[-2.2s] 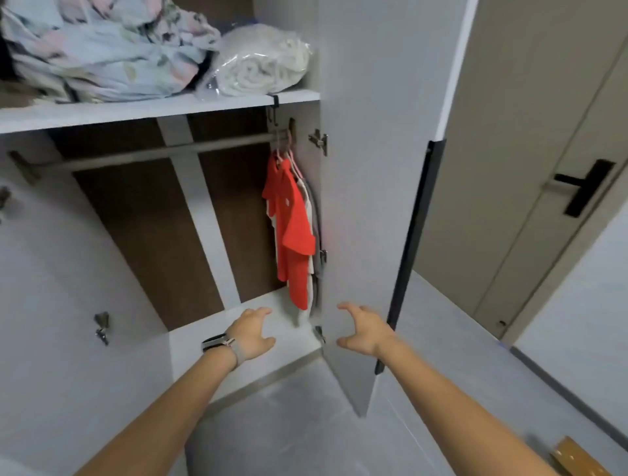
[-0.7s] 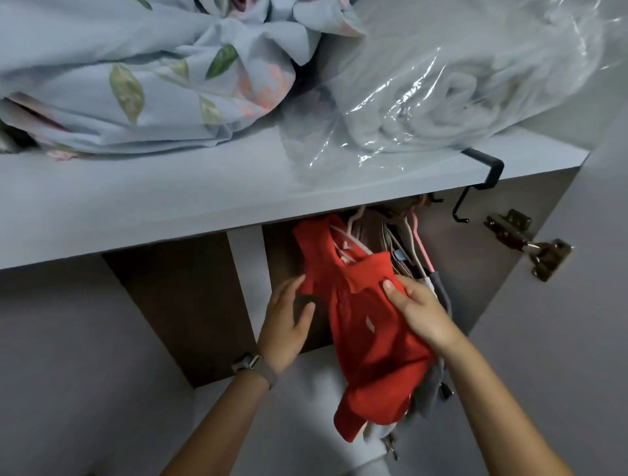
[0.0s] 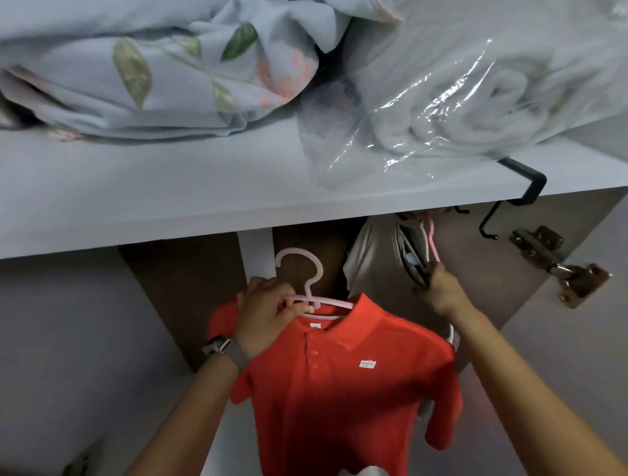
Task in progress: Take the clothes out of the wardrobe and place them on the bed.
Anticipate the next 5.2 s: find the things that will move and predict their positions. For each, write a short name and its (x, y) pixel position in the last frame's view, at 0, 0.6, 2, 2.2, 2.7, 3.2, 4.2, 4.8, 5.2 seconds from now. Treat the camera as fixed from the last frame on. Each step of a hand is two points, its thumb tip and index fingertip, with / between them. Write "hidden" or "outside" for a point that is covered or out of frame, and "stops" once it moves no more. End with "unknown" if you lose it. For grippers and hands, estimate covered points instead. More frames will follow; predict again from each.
red polo shirt on a pink hanger: (339, 393) (330, 381) outside outside hidden hidden hidden hidden hidden
white T-shirt on a white hanger: (385, 280) (384, 327) (470, 439) outside outside outside hidden hidden hidden
left hand: (305, 307)/(289, 310) (318, 327)/(306, 318) outside outside unknown
right hand: (416, 290)/(429, 277) (394, 292)/(409, 313) outside outside unknown

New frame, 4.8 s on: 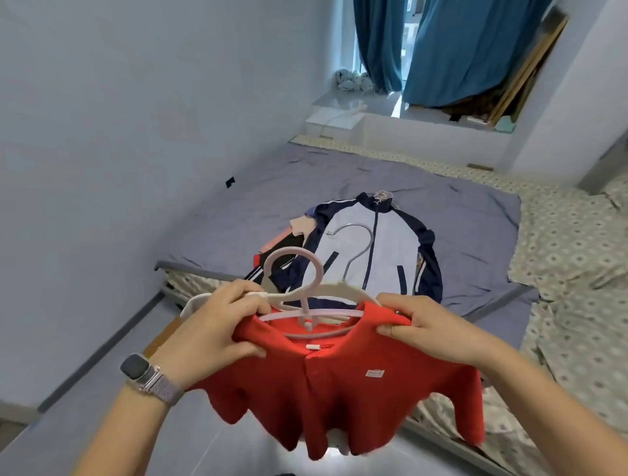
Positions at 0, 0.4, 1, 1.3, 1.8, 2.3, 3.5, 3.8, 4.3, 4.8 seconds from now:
red polo shirt on a pink hanger: (329, 393) (348, 291) (366, 254) (373, 221) (369, 244) stops
white T-shirt on a white hanger: (329, 299) (352, 327) (313, 269) (318, 236) (310, 286) stops
left hand: (267, 350)/(272, 320) (281, 228)/(314, 209) (342, 170)/(352, 167) (356, 136)/(363, 132) (327, 214)/(319, 203) (236, 254)/(217, 239) unknown
right hand: (373, 327)/(378, 329) (389, 222)/(384, 222) (413, 183)/(410, 184) (415, 153)/(410, 149) (376, 211)/(372, 200) (300, 212)/(287, 199) unknown

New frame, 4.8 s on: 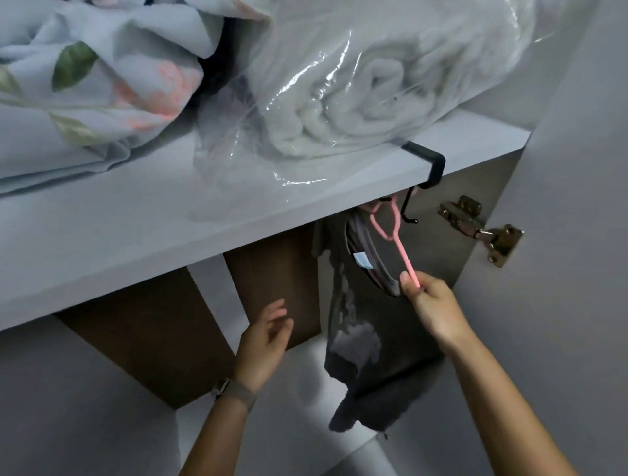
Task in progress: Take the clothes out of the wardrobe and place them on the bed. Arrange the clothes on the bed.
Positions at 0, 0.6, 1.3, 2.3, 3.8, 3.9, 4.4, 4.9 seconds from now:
gray printed T-shirt on a pink hanger: (378, 339) outside outside hidden hidden hidden hidden hidden
left hand: (290, 319)/(285, 298) (480, 411)/(481, 390) unknown
right hand: (398, 273)/(403, 299) outside unknown

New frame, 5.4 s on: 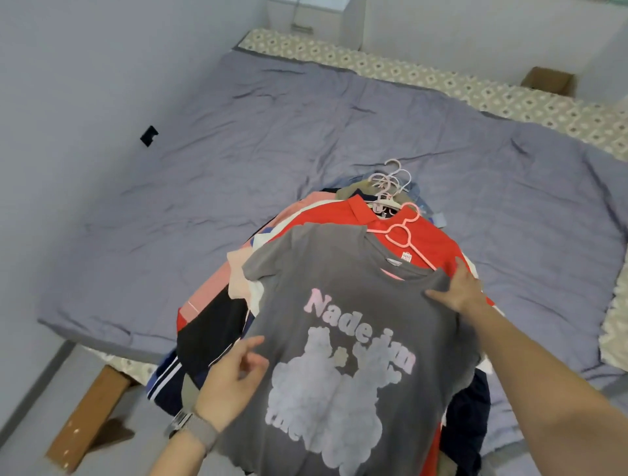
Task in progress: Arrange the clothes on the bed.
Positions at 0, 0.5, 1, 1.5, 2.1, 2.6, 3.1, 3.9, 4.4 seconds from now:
gray printed T-shirt on a pink hanger: (348, 358) (342, 369) (334, 426) outside outside outside outside outside (583, 471)
left hand: (263, 362)/(267, 338) (257, 363)/(260, 340) (282, 374)/(290, 382) outside outside unknown
right hand: (426, 295)/(458, 262) (410, 294)/(416, 317) (468, 441)/(466, 433) outside unknown

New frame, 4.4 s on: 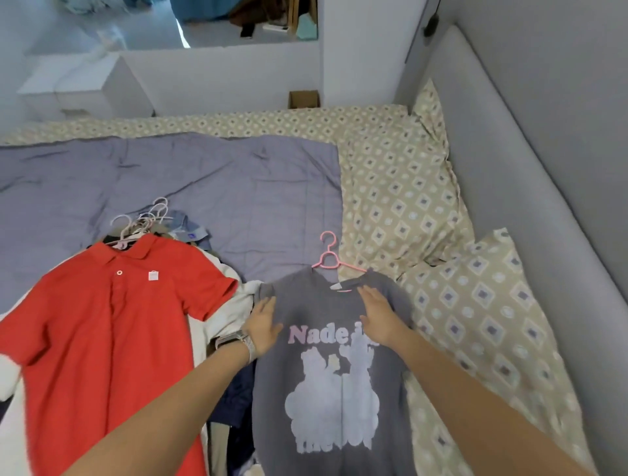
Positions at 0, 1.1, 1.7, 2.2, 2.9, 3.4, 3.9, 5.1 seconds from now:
red polo shirt on a pink hanger: (108, 353) (108, 353) (142, 340) (110, 348) outside outside outside (342, 384)
left hand: (278, 323)/(269, 296) (25, 319)/(26, 307) (81, 277)/(76, 261) (44, 281)/(43, 300) outside unknown
right hand: (362, 313)/(363, 283) (116, 334)/(141, 306) (128, 313)/(149, 292) (145, 324)/(158, 298) outside unknown

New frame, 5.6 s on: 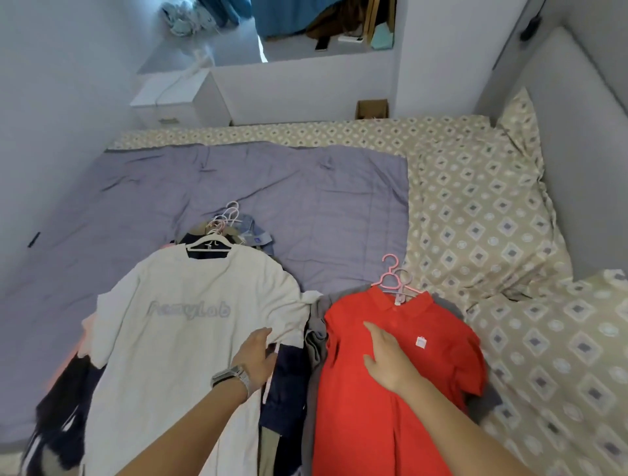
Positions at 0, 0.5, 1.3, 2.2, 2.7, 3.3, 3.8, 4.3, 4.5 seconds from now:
white T-shirt on a white hanger: (182, 353) (182, 353) (227, 333) (175, 446) outside outside outside outside (403, 452)
left hand: (274, 350)/(266, 326) (166, 312)/(161, 298) (169, 256)/(167, 248) (37, 408)/(45, 432) outside unknown
right hand: (366, 353)/(366, 321) (261, 328)/(271, 306) (229, 314)/(245, 291) (241, 399)/(260, 383) outside unknown

